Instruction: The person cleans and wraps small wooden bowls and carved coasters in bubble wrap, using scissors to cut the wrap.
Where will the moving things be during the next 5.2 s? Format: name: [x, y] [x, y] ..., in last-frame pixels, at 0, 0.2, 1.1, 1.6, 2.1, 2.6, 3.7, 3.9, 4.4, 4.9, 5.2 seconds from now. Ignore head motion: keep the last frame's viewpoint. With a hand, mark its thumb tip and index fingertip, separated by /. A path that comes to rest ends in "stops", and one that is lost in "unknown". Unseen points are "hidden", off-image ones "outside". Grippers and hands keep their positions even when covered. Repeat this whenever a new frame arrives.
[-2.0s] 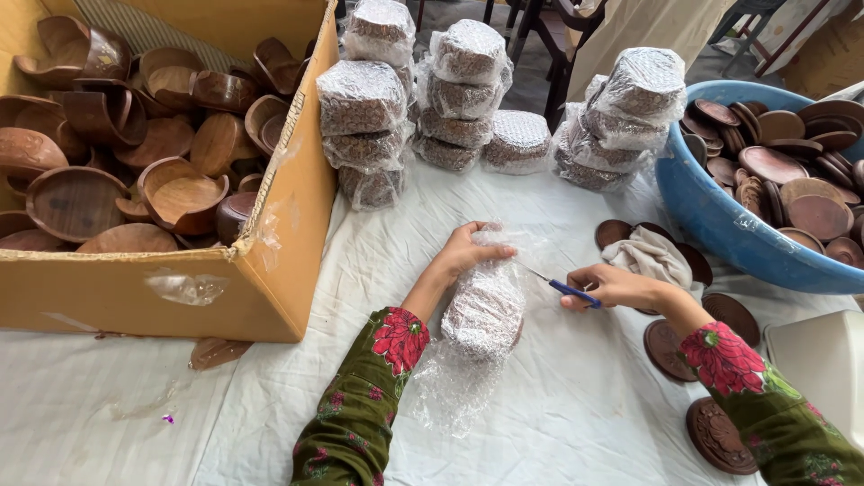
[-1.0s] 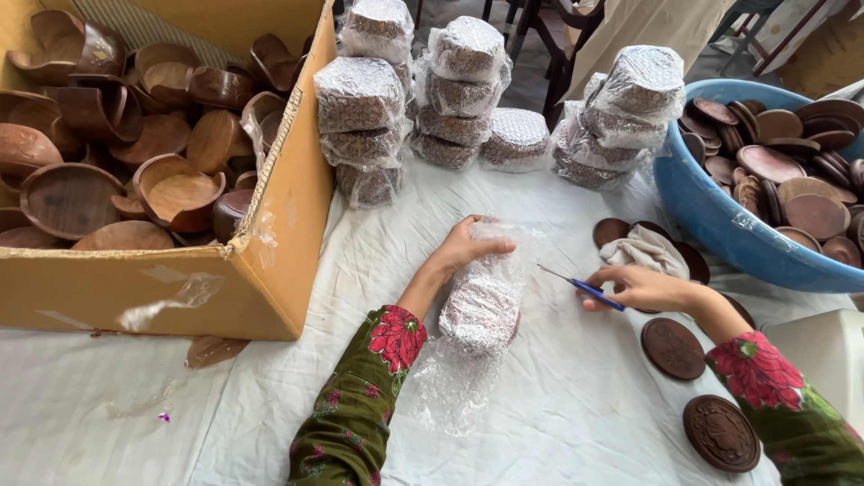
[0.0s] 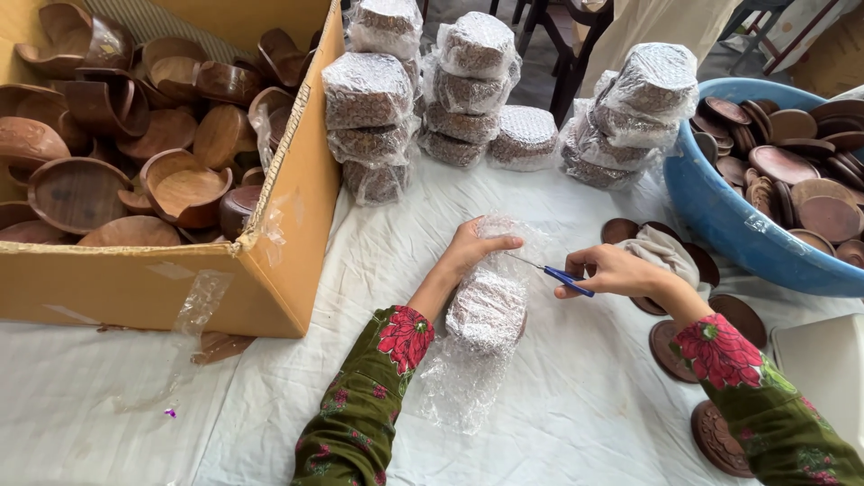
blue-handled scissors: [551, 271] [556, 271] [542, 270] [541, 270] [529, 264] [524, 260] [520, 248] [514, 250] [516, 247] [505, 241] [573, 242]
small bubble wrap offcut: hidden hidden hidden [515, 236] [513, 232] [509, 230] [510, 219] [513, 221] [515, 220] [522, 212] [476, 147]
left hand: [519, 243]/[514, 228] [519, 244]/[513, 228] [522, 248]/[518, 232] [521, 250]/[519, 227] [518, 245]/[515, 223] [515, 243]/[510, 224] [493, 233]/[482, 201] [494, 233]/[487, 204] [496, 233]/[486, 206] [503, 224]/[490, 200] [467, 170]/[450, 154]
right hand: [557, 296]/[578, 291] [562, 296]/[585, 291] [539, 289]/[559, 282] [536, 287]/[559, 276] [527, 284]/[556, 271] [523, 280]/[548, 264] [525, 281]/[549, 257] [514, 278]/[528, 250] [519, 271]/[526, 243] [506, 266]/[518, 242] [567, 269]/[592, 241]

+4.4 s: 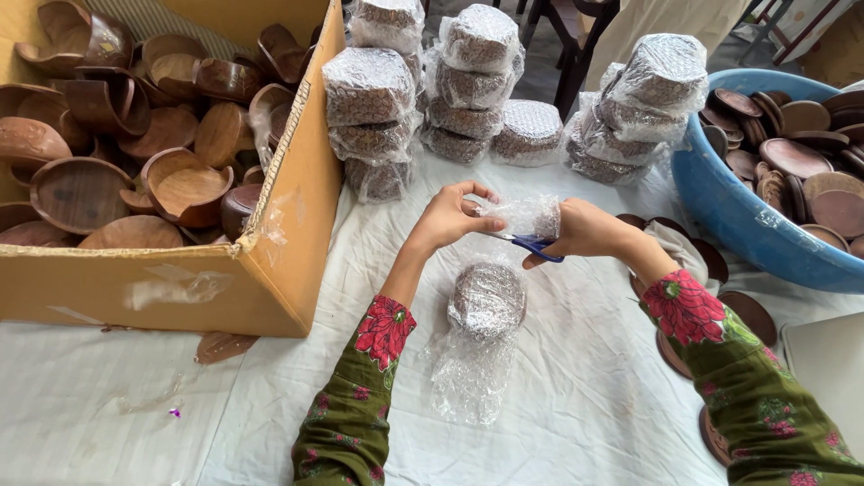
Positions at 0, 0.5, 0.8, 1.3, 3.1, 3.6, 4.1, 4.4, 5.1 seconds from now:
blue-handled scissors: [524, 243] [511, 236] [582, 238] [602, 301] stops
bubble-wrapped wooden coaster set: [487, 300] [486, 301] [486, 301] [486, 301] [486, 301] [486, 301] [451, 306] [441, 311] [462, 312]
small bubble wrap offcut: [522, 215] [529, 206] [483, 139] [526, 205] hidden hidden hidden hidden hidden
left hand: [503, 229]/[492, 200] [511, 219]/[496, 194] [473, 164]/[456, 146] [512, 219]/[504, 196] [480, 255]/[509, 253] [459, 288]/[526, 297] [471, 340]/[422, 266] [458, 269]/[443, 251] [469, 290]/[433, 260]
right hand: [527, 267]/[534, 238] [514, 263]/[525, 237] [576, 265]/[602, 236] [569, 239]/[564, 228] unknown

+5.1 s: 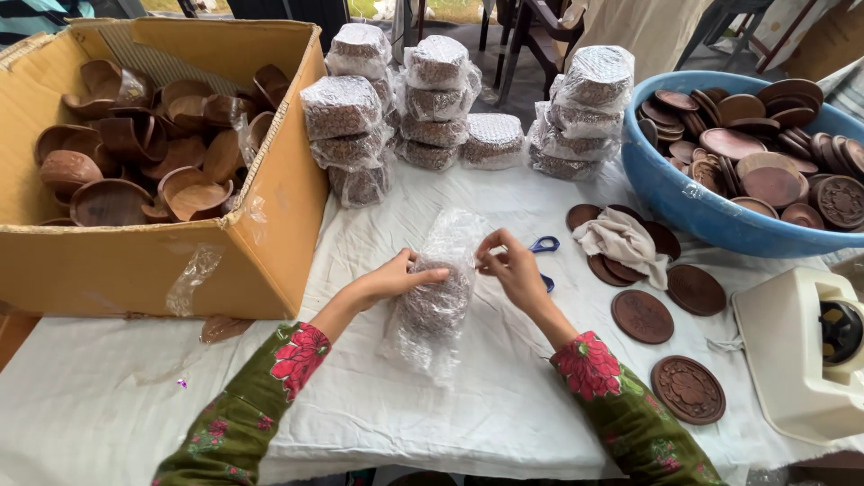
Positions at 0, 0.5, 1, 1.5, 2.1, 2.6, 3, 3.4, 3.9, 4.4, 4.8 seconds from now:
bubble-wrapped wooden coaster set: [436, 296] [478, 291] [473, 277] [478, 275] [477, 279] [475, 280] [477, 279] [476, 277] [476, 279] [480, 288] [481, 289]
left hand: [444, 279]/[418, 262] [486, 281]/[477, 245] [478, 267]/[465, 246] [475, 222]/[491, 190] [484, 192]/[466, 180] [481, 196]/[472, 193] [478, 211]/[469, 177] [457, 227]/[474, 186] [437, 192]/[435, 178] [473, 255]/[469, 253] [473, 253]/[473, 236]
right hand: [480, 255]/[484, 251] [530, 237]/[521, 227] [488, 284]/[493, 226] [480, 289]/[489, 228] [479, 295]/[482, 232] [475, 301]/[475, 233] [476, 299]/[477, 237] [478, 298]/[479, 235] [477, 297]/[476, 243] [491, 263]/[485, 242] [498, 259]/[494, 247]

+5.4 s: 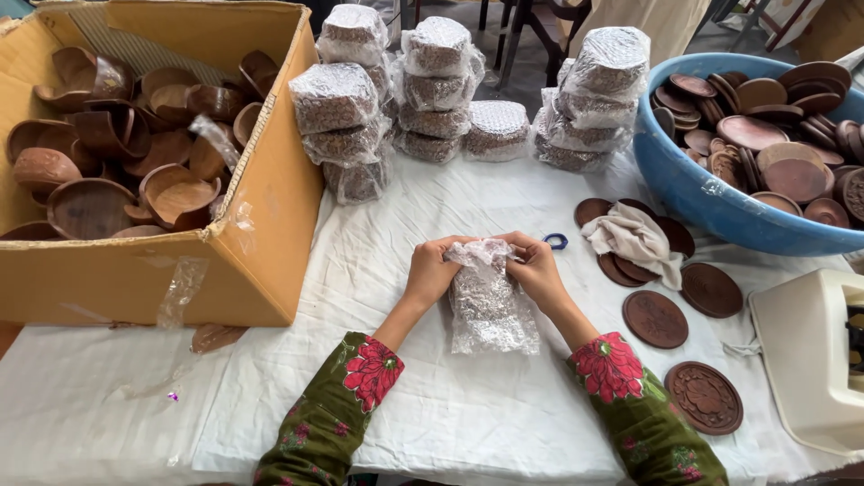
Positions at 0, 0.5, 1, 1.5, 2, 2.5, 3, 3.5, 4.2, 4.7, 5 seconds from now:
left hand: [464, 258]/[474, 237] [480, 277]/[486, 237] [490, 311]/[477, 246] [495, 307]/[486, 267] [469, 275]/[476, 251] [459, 281]/[459, 266] [455, 311]/[468, 252] [504, 308]/[480, 247] [468, 287]/[476, 266] [475, 293]/[488, 274] [476, 296]/[490, 274]
right hand: [496, 259]/[488, 241] [512, 276]/[489, 249] [506, 283]/[483, 270] [501, 295]/[498, 286] [478, 315]/[494, 287] [488, 322]/[478, 286] [495, 301]/[482, 278] [497, 285]/[491, 267] [492, 293]/[487, 284] [494, 296]/[488, 287] [495, 299]/[487, 290]

